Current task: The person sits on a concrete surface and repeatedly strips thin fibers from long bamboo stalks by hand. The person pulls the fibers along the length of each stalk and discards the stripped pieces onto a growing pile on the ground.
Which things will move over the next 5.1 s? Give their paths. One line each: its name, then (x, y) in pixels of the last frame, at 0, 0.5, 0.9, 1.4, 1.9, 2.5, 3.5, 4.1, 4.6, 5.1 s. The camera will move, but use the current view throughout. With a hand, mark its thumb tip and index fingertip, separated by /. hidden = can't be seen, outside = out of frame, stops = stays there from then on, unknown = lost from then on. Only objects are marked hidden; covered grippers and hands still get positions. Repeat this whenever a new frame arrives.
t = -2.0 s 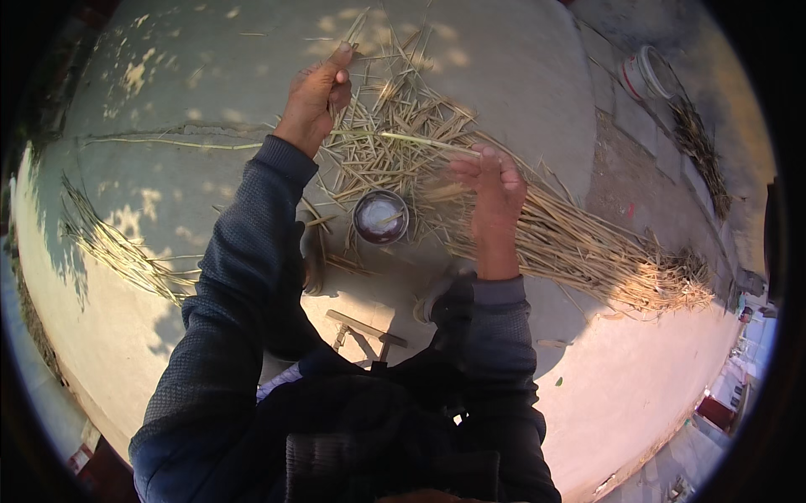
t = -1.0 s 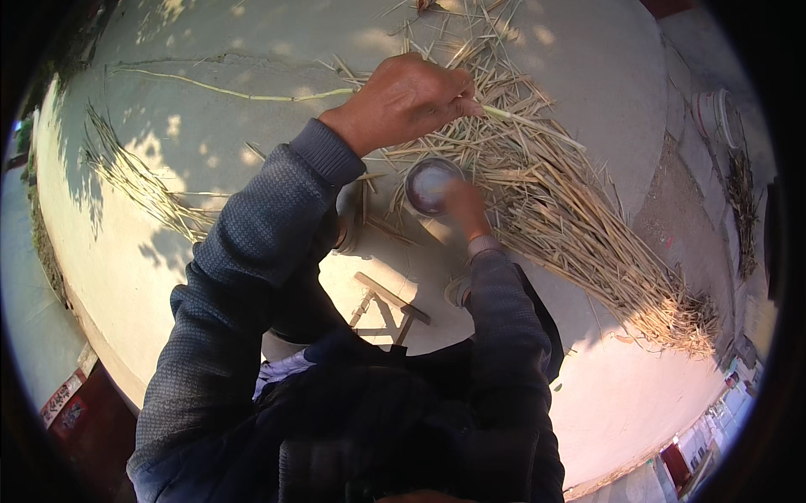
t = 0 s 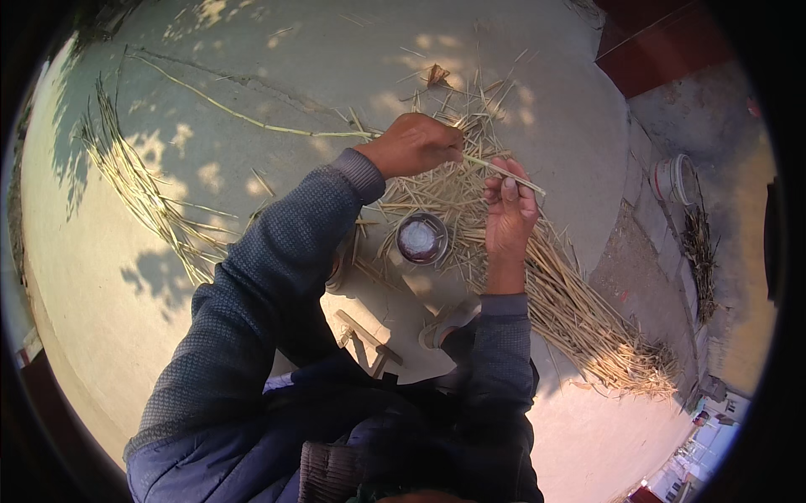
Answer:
long thin bamboo stalk: (330, 135) (324, 139) (332, 151) (330, 144) (298, 127) (255, 130) (180, 203) hidden hidden hidden
small thin stick: hidden hidden hidden hidden (504, 174) (451, 179) (539, 147) hidden hidden hidden
left hand: (458, 158)/(453, 151) (468, 171)/(461, 161) (490, 182)/(483, 174) (485, 178)/(477, 169) (454, 155)/(443, 144) (305, 135)/(305, 132) (217, 244)/(217, 234) (412, 223)/(420, 217) (406, 243)/(412, 240) (426, 244)/(425, 241)
right hand: (509, 180)/(510, 161) (532, 179)/(527, 171) (525, 184)/(521, 171) (524, 181)/(517, 180) (503, 180)/(507, 173) (450, 176)/(447, 167) (519, 154)/(530, 152) (503, 272)/(502, 274) (539, 290)/(544, 299) (563, 291)/(557, 293)

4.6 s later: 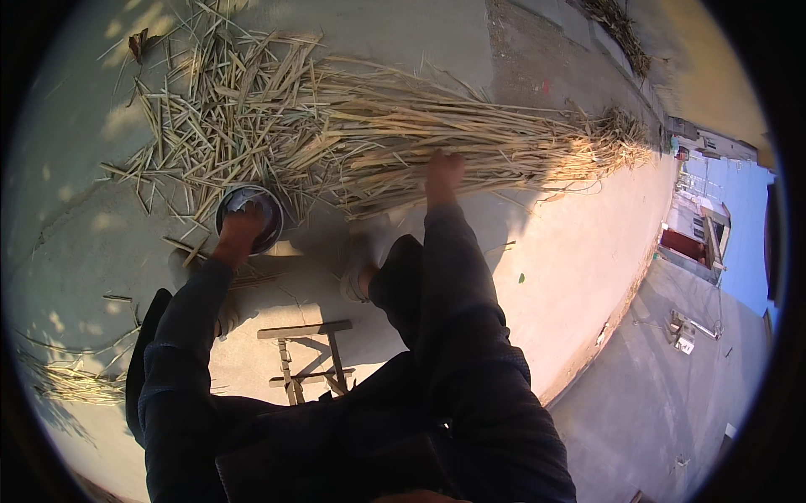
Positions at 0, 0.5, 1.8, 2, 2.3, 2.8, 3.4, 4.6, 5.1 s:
long yellow-green bamboo stalk: hidden (470, 140) (479, 169) (399, 141) (331, 161) (309, 159) (238, 146) (226, 130) (191, 112)
left hand: (251, 224)/(254, 215) (262, 216)/(259, 215) (184, 219)/(162, 218) (80, 162)/(67, 151) (186, 203)/(160, 177) (155, 213)/(120, 207) (175, 205)/(149, 189) (161, 193)/(130, 186) (113, 193)/(97, 199)
right hand: (436, 150)/(449, 154) (467, 133)/(461, 137) (327, 125)/(312, 132) (292, 133)/(281, 141) (232, 149)/(224, 165) (274, 136)/(257, 146) (260, 143)/(244, 154) (235, 114)/(217, 112) (260, 95)/(253, 108)

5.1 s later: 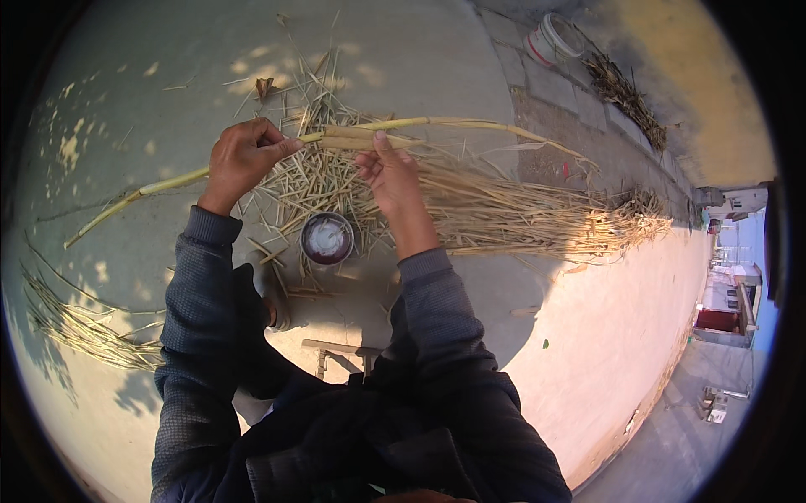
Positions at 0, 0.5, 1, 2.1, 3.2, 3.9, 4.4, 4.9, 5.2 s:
long yellow-green bamboo stalk: (353, 128) (329, 130) (315, 140) (317, 134) (343, 122) (354, 142) (369, 145) (364, 151) (356, 158)
left hand: (297, 147)/(278, 149) (260, 154)/(240, 157) (321, 154)/(303, 143) (260, 152)/(238, 147) (282, 151)/(265, 158) (270, 133)/(264, 140) (280, 173)/(271, 165) (314, 160)/(310, 164) (268, 124)/(256, 127)
right hand: (379, 134)/(370, 143) (434, 120)/(418, 119) (416, 124)/(404, 122) (466, 124)/(451, 126) (352, 148)/(362, 146) (398, 132)/(393, 123) (415, 129)/(409, 128) (414, 135)/(407, 132) (406, 139)/(400, 136)

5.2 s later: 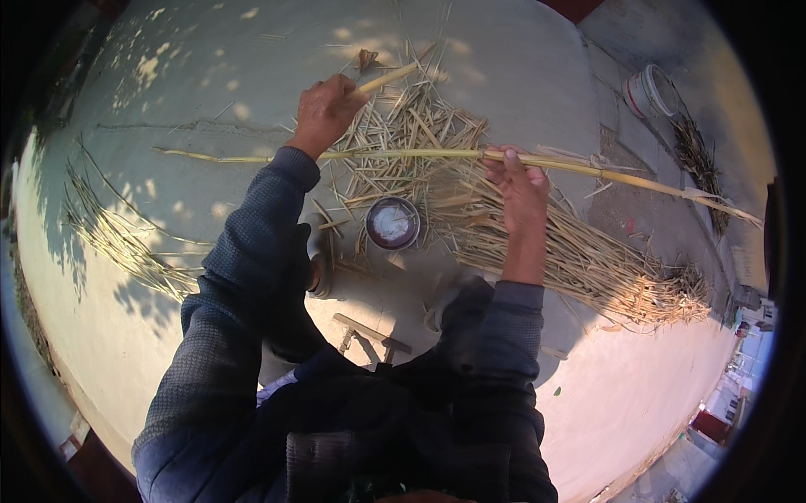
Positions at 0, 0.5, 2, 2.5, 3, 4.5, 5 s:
long yellow-green bamboo stalk: (453, 153) (453, 143) (439, 133) (416, 126) (424, 102) (428, 144) (420, 153)
left hand: (373, 94)/(359, 94) (442, 146)/(431, 140) (411, 138)/(404, 133) (387, 119)/(378, 121) (366, 106)/(355, 107) (412, 153)/(407, 147) (384, 112)/(372, 100)
right hand: (507, 151)/(500, 146) (491, 139)/(480, 137) (527, 146)/(517, 139) (506, 142)/(501, 145) (486, 151)/(483, 155) (519, 144)/(509, 147) (501, 151)/(494, 148)

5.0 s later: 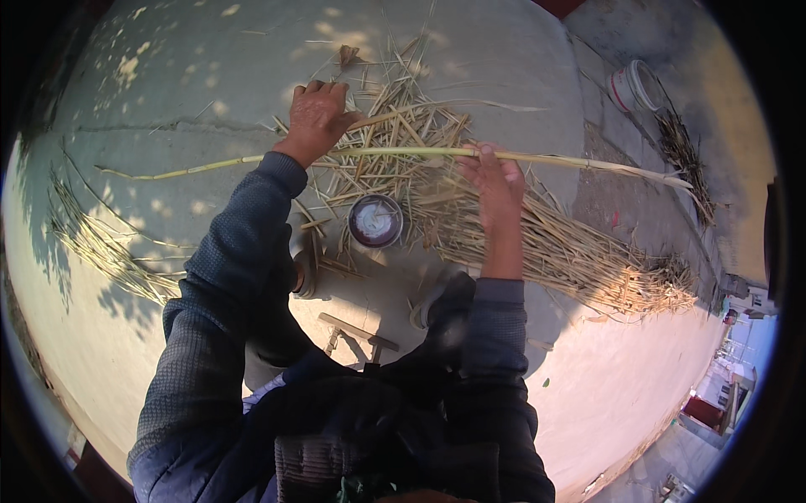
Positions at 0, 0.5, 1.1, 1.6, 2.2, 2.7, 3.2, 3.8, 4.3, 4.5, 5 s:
long yellow-green bamboo stalk: (403, 151) (417, 145) (419, 147) (417, 151) (413, 141) (390, 139) (378, 129) (369, 135) (370, 145) (371, 137) (381, 140)
left hand: (366, 109)/(353, 97) (417, 155)/(409, 151) (421, 154)/(412, 155) (401, 154)/(387, 160) (391, 139)/(372, 146) (383, 144)/(365, 144) (393, 147)/(382, 128) (408, 154)/(403, 145) (385, 99)/(377, 96) (365, 91)/(353, 86) (399, 134)/(395, 128)
right hand: (486, 148)/(479, 144) (493, 145)/(488, 135) (493, 142)/(488, 143) (555, 161)/(552, 141) (510, 164)/(513, 162) (431, 159)/(446, 138) (463, 141)/(458, 133) (462, 157)/(460, 145) (460, 156)/(458, 149) (467, 154)/(463, 148) (470, 142)/(467, 140)

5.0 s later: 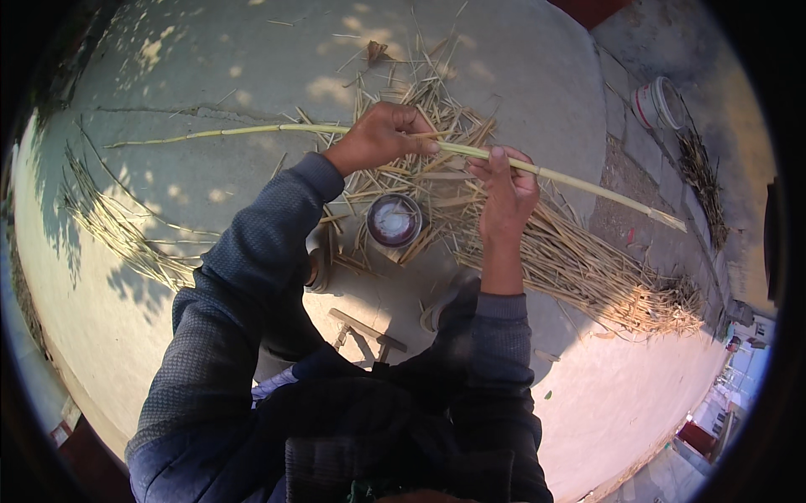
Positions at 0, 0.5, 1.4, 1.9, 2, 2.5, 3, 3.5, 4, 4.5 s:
long yellow-green bamboo stalk: (409, 141) (394, 140) (401, 143) (361, 140) (344, 140) (310, 144) (366, 139) (363, 112) (354, 132) (342, 138)
left hand: (428, 135)/(423, 130) (439, 148)/(432, 139) (453, 161)/(444, 150) (456, 156)/(445, 146) (460, 153)/(447, 146) (457, 141)/(439, 154) (417, 137)/(401, 149) (395, 102)/(380, 120) (415, 131)/(402, 139) (466, 147)/(459, 149)
right hand: (499, 150)/(495, 148) (484, 147)/(476, 143) (524, 149)/(516, 149) (539, 149)/(527, 159) (542, 147)/(531, 159) (536, 150)/(529, 150) (539, 154)/(529, 150) (533, 181)/(533, 180) (548, 155)/(545, 139) (520, 151)/(517, 137)

